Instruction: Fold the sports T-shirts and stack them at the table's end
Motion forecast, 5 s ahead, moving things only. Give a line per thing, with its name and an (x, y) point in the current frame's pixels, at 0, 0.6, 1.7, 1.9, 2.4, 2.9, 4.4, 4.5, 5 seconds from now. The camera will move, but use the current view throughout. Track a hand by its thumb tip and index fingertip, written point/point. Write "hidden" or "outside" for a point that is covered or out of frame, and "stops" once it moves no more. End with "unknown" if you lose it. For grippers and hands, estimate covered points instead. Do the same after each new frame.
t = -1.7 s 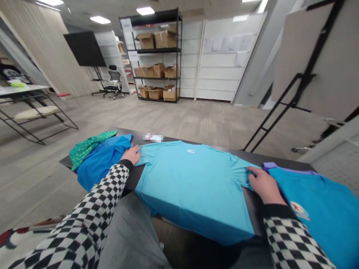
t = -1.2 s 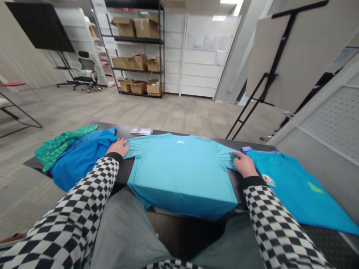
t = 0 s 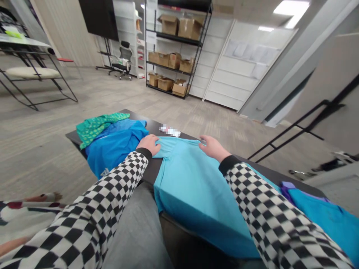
light blue sports T-shirt: (194, 183) (183, 175) (196, 182) (188, 180) (188, 180) (189, 179) (210, 187) (210, 187) (213, 192)
small flat white box: (170, 131) (166, 129) (160, 127) stops
left hand: (158, 144)/(159, 140) (157, 143)/(158, 140) (159, 145)/(162, 142) (159, 146)/(162, 143) (160, 146)/(162, 144) (159, 146)/(162, 143) (151, 159)/(151, 155) (147, 177)/(144, 176) (159, 184)/(151, 192)
right hand: (199, 144)/(199, 138) (170, 136)/(172, 126) (189, 140)/(184, 140) (182, 137)/(178, 139) (184, 139)/(179, 139) (186, 141)/(181, 138) outside/(295, 262) outside/(296, 265) (278, 249)/(274, 247)

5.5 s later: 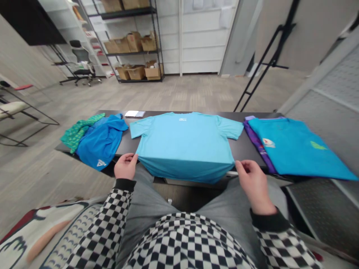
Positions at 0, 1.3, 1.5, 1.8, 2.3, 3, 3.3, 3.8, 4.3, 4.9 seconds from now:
light blue sports T-shirt: (184, 144) (181, 145) (180, 145) (180, 146) (182, 144) (186, 149) (186, 147) (189, 145) (183, 144) (171, 148)
left hand: (137, 155)/(134, 156) (134, 159)/(133, 160) (137, 160)/(135, 162) (138, 161)/(136, 163) (134, 145)/(134, 143) (179, 121)/(174, 116) (179, 119)/(175, 114) (193, 123)/(190, 115) (184, 195)/(187, 194) (175, 198)/(179, 199)
right hand: (236, 161)/(239, 165) (229, 167)/(230, 170) (227, 167)/(228, 168) (226, 170)/(225, 171) (238, 141)/(235, 141) (217, 123)/(216, 121) (217, 122)/(217, 120) (240, 113)/(237, 113) (232, 114)/(236, 116) (168, 117)/(172, 117)

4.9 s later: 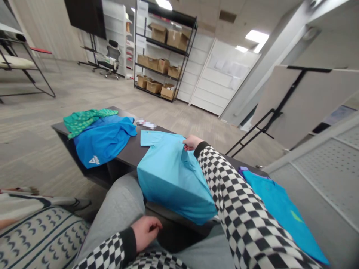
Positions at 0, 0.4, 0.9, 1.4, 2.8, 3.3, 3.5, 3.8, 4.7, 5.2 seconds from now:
left hand: (158, 230)/(161, 231) (163, 228)/(165, 230) (167, 235)/(168, 237) (167, 243)/(168, 244) (202, 206)/(197, 210) (201, 208)/(192, 216) (200, 209)/(190, 215) (199, 212)/(195, 218) (192, 201)/(190, 208) (197, 209)/(195, 215)
right hand: (179, 141)/(183, 142) (205, 147)/(205, 147) (225, 216)/(223, 217) (219, 214)/(217, 216) (207, 155)/(200, 148) (208, 147)/(204, 147) (205, 155)/(200, 152) (203, 146)/(204, 146) (194, 145)/(197, 147) (200, 149)/(199, 148)

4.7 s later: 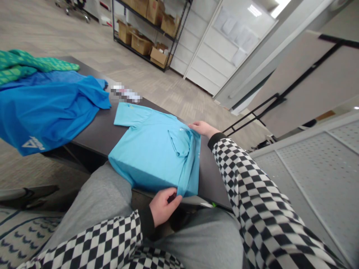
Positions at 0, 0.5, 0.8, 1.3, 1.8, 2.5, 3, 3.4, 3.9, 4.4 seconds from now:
left hand: (182, 196)/(179, 203) (186, 204)/(183, 208) (185, 202)/(182, 209) (187, 204)/(185, 208) (186, 204)/(180, 211) (170, 204)/(165, 210) (168, 198)/(169, 201) (169, 191)/(167, 197) (170, 200)/(167, 204) (161, 208)/(161, 203)
right hand: (189, 127)/(191, 131) (195, 133)/(194, 132) (190, 137)/(186, 130) (194, 133)/(190, 131) (183, 131)/(183, 130) (180, 119)/(181, 119) (180, 123)/(181, 118) (193, 144)/(192, 138) (201, 141)/(200, 137) (195, 138)/(198, 132)

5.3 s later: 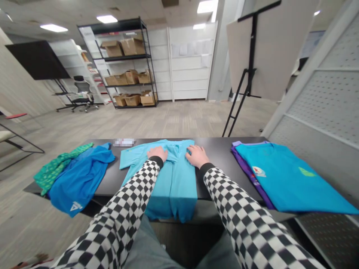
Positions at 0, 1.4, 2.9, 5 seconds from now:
left hand: (168, 151)/(164, 153) (160, 140)/(158, 141) (179, 155)/(174, 147) unknown
right hand: (187, 153)/(186, 149) (187, 153)/(186, 149) (187, 153)/(186, 149) (186, 253)/(180, 253)

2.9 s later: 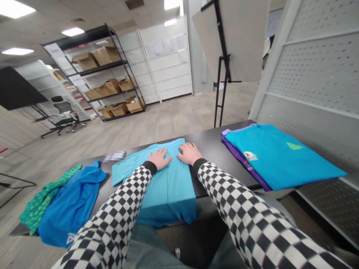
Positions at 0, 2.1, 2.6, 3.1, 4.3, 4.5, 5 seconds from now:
light blue sports T-shirt: (164, 179) hidden hidden (158, 184) (165, 181) (167, 182) (170, 179)
right hand: (179, 153)/(179, 149) (196, 256)/(190, 258) (198, 261)/(193, 262) (196, 262)/(191, 263) (183, 198)/(176, 194) (183, 173)/(179, 167) (178, 168)/(175, 163)

